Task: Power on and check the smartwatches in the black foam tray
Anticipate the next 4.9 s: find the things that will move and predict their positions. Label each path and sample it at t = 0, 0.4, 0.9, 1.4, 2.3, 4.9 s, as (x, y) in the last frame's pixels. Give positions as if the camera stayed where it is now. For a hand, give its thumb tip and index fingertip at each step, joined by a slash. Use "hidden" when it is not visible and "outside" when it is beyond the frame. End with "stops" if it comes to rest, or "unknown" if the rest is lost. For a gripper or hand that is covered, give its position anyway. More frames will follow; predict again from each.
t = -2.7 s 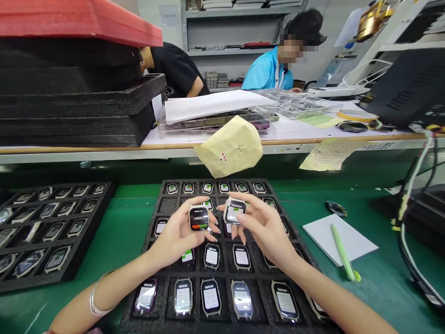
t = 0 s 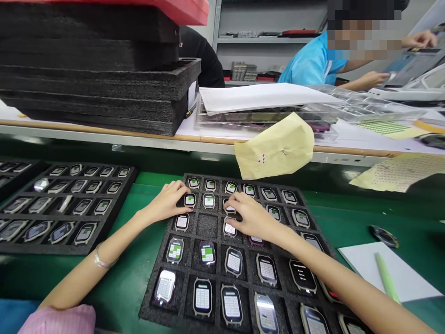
silver smartwatch: (182, 222) (184, 223) (185, 222) (232, 222) (230, 226) (203, 246)
silver smartwatch: (230, 227) (229, 228) (259, 227) (266, 226) (282, 241) (325, 209)
left hand: (190, 208)/(192, 196) (178, 233)/(184, 224) (183, 227)/(189, 221) (239, 244)/(240, 211) (238, 219)/(244, 209) (196, 235)/(201, 186)
right hand: (228, 218)/(225, 209) (232, 236)/(227, 224) (266, 234)/(247, 208) (261, 238)/(258, 205) (296, 232)/(275, 214) (340, 225)/(324, 185)

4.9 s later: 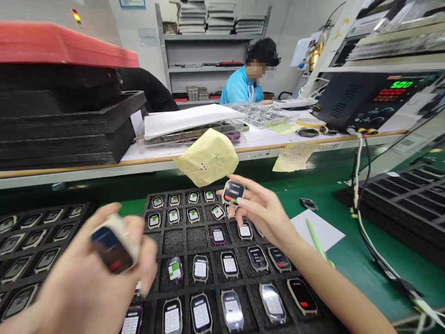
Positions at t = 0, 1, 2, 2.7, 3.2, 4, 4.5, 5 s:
silver smartwatch: (115, 246) (180, 223) (174, 226) (168, 223) (167, 224) (146, 237) hidden hidden
silver smartwatch: (233, 193) (211, 216) (209, 219) (207, 225) (203, 225) (189, 235) hidden hidden
purple smartwatch: (218, 236) (218, 236) (218, 236) (218, 236) (218, 236) (218, 236) (218, 236) (216, 245)
silver smartwatch: (245, 230) hidden hidden hidden hidden (238, 229) (247, 244) (264, 214)
left hand: (104, 238)/(127, 198) (188, 232)/(186, 198) (186, 235)/(182, 199) (180, 220)/(181, 199) (178, 228)/(176, 199) (153, 242)/(152, 230) unknown
right hand: (237, 202)/(232, 176) (211, 223)/(204, 198) (207, 227)/(202, 200) (207, 234)/(199, 206) (200, 239)/(194, 207) (239, 230)/(230, 219) (239, 252)/(243, 233) (251, 228)/(239, 196)

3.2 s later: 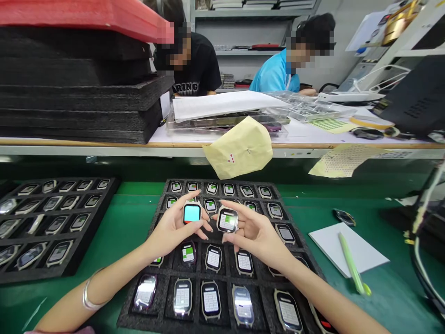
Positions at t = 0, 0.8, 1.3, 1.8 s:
silver smartwatch: (192, 213) (165, 221) hidden hidden
silver smartwatch: (227, 221) (207, 227) hidden hidden
silver smartwatch: hidden (261, 231) (270, 248) (310, 224)
left hand: (204, 220)/(202, 189) (172, 227)/(171, 215) unknown
right hand: (225, 235)/(220, 200) (261, 232)/(252, 219) (258, 254)/(264, 236) (288, 235)/(273, 197)

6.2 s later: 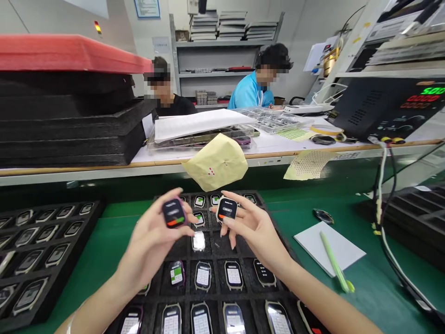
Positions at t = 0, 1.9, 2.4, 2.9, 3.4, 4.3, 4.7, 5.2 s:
purple smartwatch: (173, 212) hidden hidden hidden (191, 228) stops
silver smartwatch: (227, 210) (217, 229) (216, 229) (216, 225) (219, 219) (218, 220) (220, 226) (218, 226)
right hand: (225, 217)/(222, 191) (221, 232)/(212, 208) (218, 240)/(211, 208) (219, 234)/(212, 205) (218, 226)/(213, 200) (217, 230)/(214, 202) (223, 223)/(214, 208) (220, 238)/(213, 207)

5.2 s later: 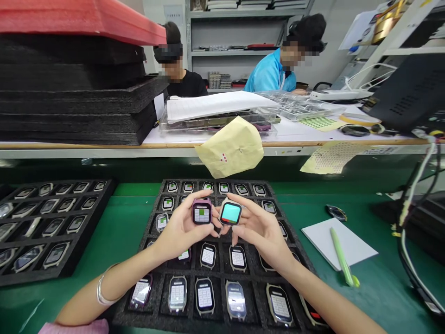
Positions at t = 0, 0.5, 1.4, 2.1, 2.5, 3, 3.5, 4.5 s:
purple smartwatch: (202, 212) (209, 219) (228, 220) (226, 220) (214, 222) stops
silver smartwatch: (231, 213) (248, 220) (235, 219) stops
silver smartwatch: (282, 230) (282, 230) (282, 230) (282, 230) (264, 224) (266, 228) (306, 212) (233, 194)
silver smartwatch: hidden hidden (295, 267) (295, 267) (295, 267) (277, 263) (267, 251) (202, 214)
left hand: (216, 222)/(214, 193) (225, 238)/(216, 194) (243, 229)/(236, 211) (234, 232)/(234, 209) (218, 229)/(221, 218) (276, 272)/(267, 252) (275, 262)/(266, 244) (216, 224)/(214, 193)
right hand: (233, 224)/(228, 194) (246, 229)/(243, 199) (265, 233)/(258, 212) (290, 227)/(284, 215) (265, 223)/(260, 215) (260, 234)/(257, 219) (284, 214)/(285, 190) (230, 206)/(235, 181)

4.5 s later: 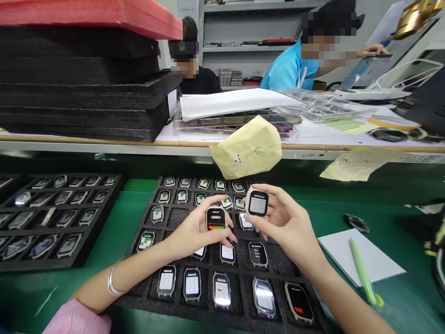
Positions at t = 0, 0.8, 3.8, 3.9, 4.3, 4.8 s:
silver smartwatch: (257, 203) (252, 212) (272, 217) (261, 216) (252, 218) (250, 221)
right hand: (247, 212)/(253, 186) (252, 207)/(247, 196) (269, 226)/(268, 192) (256, 222)/(256, 192) (251, 220)/(248, 197) (251, 219)/(246, 202)

